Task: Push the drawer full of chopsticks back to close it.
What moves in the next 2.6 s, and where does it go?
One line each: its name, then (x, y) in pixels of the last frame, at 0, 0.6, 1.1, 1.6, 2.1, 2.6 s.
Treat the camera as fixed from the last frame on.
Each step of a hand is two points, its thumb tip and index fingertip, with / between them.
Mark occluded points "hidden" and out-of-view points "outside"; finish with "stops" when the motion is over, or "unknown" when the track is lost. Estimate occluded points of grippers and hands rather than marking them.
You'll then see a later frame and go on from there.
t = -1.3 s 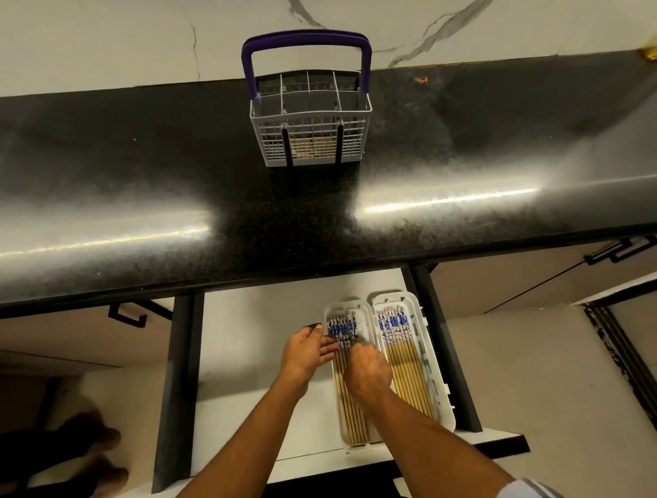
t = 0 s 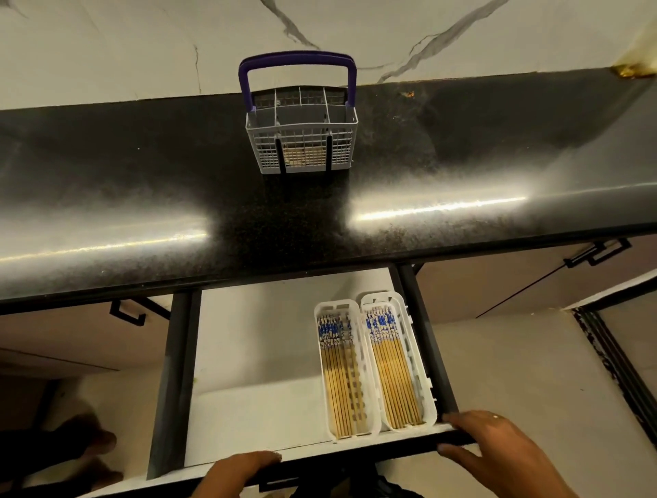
white drawer with black front: (303, 375) (307, 365) (309, 334) (297, 308) (297, 289) hidden
left hand: (283, 462)/(283, 445) (280, 454)/(286, 446) (280, 396)/(279, 377) (273, 325)/(264, 306) (268, 276)/(251, 253) (254, 281)/(247, 249)
right hand: (435, 448)/(431, 411) (485, 478)/(469, 432) (452, 362)/(439, 343) (437, 326)/(429, 306) (430, 281)/(435, 242) (421, 271)/(427, 224)

